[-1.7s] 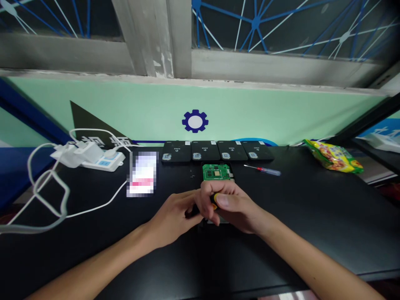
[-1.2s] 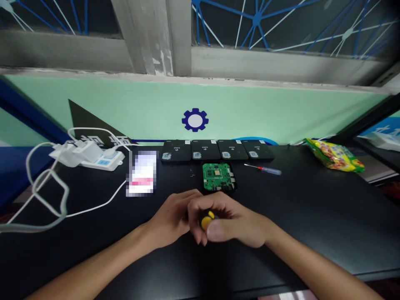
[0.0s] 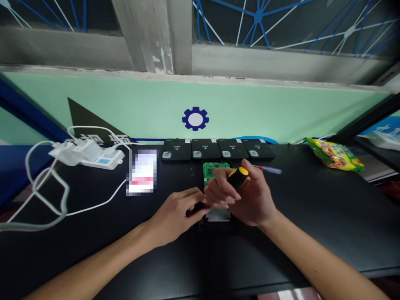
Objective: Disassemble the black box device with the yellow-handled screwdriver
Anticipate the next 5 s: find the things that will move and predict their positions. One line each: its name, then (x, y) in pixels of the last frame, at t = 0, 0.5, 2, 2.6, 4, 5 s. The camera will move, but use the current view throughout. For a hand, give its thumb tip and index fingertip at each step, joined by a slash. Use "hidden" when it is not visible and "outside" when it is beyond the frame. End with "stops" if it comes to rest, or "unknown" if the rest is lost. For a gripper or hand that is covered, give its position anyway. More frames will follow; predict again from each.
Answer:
yellow and black screwdriver: (233, 181) (232, 182) (226, 187) (222, 190) (223, 185) (222, 192)
left hand: (206, 209)/(208, 209) (206, 209)/(207, 208) (208, 216)/(204, 210) (207, 216)/(205, 211) (207, 216)/(197, 214) (207, 216)/(204, 213)
right hand: (249, 150)/(240, 199) (248, 150)/(238, 199) (235, 161)/(231, 203) (225, 169)/(227, 207) (231, 161)/(229, 201) (224, 184)/(218, 205)

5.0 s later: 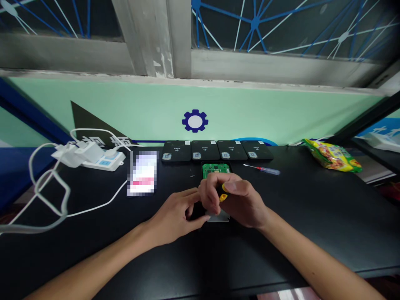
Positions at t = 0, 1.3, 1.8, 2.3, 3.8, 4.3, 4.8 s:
yellow and black screwdriver: (221, 193) (218, 190) (219, 190) (202, 222) (217, 194) stops
left hand: (207, 217)/(203, 214) (207, 217)/(209, 208) (208, 216)/(208, 209) (205, 219)/(201, 221) (209, 212)/(210, 213) stops
right hand: (223, 184)/(217, 205) (217, 183)/(216, 189) (219, 182)/(215, 203) (193, 249)/(201, 245) (217, 187)/(215, 208) (218, 184)/(215, 207) (221, 178)/(216, 212)

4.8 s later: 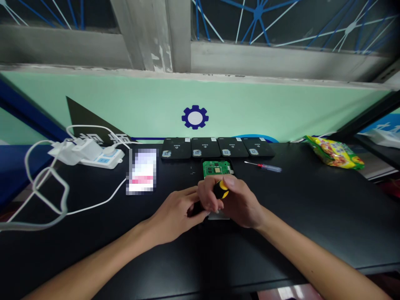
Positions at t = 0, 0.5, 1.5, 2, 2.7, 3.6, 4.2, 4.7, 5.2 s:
yellow and black screwdriver: (219, 190) (216, 193) (203, 227) (210, 208) (211, 205) (203, 216) (194, 221) (212, 204) (223, 181)
left hand: (209, 210)/(213, 209) (207, 210)/(208, 213) (204, 219)/(205, 218) (203, 215)/(204, 217) (203, 215)/(203, 218) (204, 219)/(203, 217) (207, 215)/(208, 214) (206, 212)/(208, 215) (209, 209)/(210, 207)
right hand: (223, 175)/(217, 210) (216, 194)/(210, 194) (196, 267)/(198, 240) (205, 221)/(208, 228) (207, 214)/(208, 229) (194, 233)/(195, 238) (189, 249)/(192, 244) (211, 199)/(219, 224) (223, 172)/(219, 196)

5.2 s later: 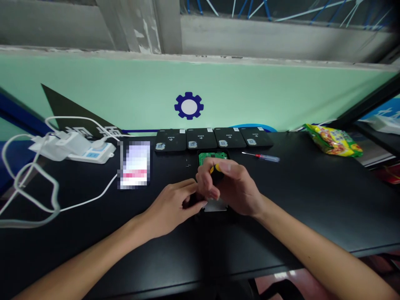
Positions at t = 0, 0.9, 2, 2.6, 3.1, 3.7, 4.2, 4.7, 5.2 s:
yellow and black screwdriver: (216, 173) (213, 178) (190, 232) (217, 190) (217, 180) (224, 173) (219, 175) (216, 179) (216, 178)
left hand: (204, 202)/(205, 200) (203, 202)/(208, 201) (199, 206)/(209, 203) (202, 201)/(200, 205) (203, 200)/(203, 199) (203, 201)/(204, 199) (207, 210)/(194, 206) (207, 210)/(206, 200) (207, 210)/(206, 200)
right hand: (216, 163)/(212, 190) (213, 170)/(209, 185) (179, 275)/(202, 241) (223, 185)/(217, 209) (222, 169)/(219, 200) (234, 150)/(230, 192) (230, 150)/(225, 192) (223, 165)/(218, 200) (224, 164)/(219, 198)

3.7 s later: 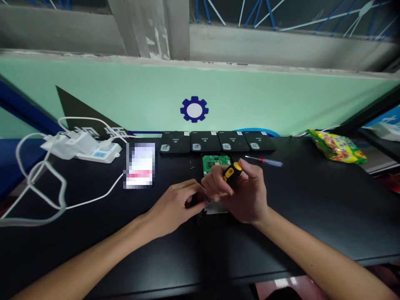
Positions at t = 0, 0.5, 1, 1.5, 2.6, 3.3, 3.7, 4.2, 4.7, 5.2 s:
yellow and black screwdriver: (230, 175) (225, 176) (222, 180) (222, 179) (222, 178) (224, 175) (223, 175) (217, 184) (199, 229) (203, 218)
left hand: (207, 203)/(207, 200) (211, 212)/(198, 207) (210, 212)/(210, 202) (210, 212)/(210, 201) (212, 212)/(210, 202) (210, 212)/(205, 204) (209, 210)/(203, 205) (209, 210)/(209, 206) (202, 214)/(205, 211) (197, 215)/(199, 213)
right hand: (240, 153)/(235, 194) (236, 153)/(230, 193) (229, 166)/(223, 201) (231, 165)/(225, 199) (236, 158)/(227, 199) (234, 154)/(229, 195) (234, 155)/(228, 196) (223, 171)/(219, 206) (192, 249)/(202, 242) (201, 226)/(208, 239)

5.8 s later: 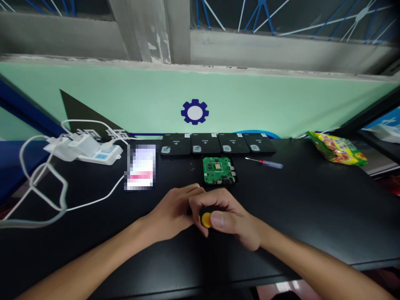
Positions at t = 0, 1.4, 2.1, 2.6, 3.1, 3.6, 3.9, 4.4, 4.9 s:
yellow and black screwdriver: (206, 217) (196, 242) (188, 251) (188, 250) (187, 251) (185, 254) stops
left hand: (199, 215)/(201, 213) (204, 215)/(209, 210) (202, 212)/(212, 206) stops
right hand: (205, 219)/(210, 237) (187, 281)/(211, 254) (177, 296)/(194, 259) (175, 298)/(194, 259) outside/(189, 259) outside/(184, 258) outside/(186, 258) outside/(192, 260) outside/(187, 259)

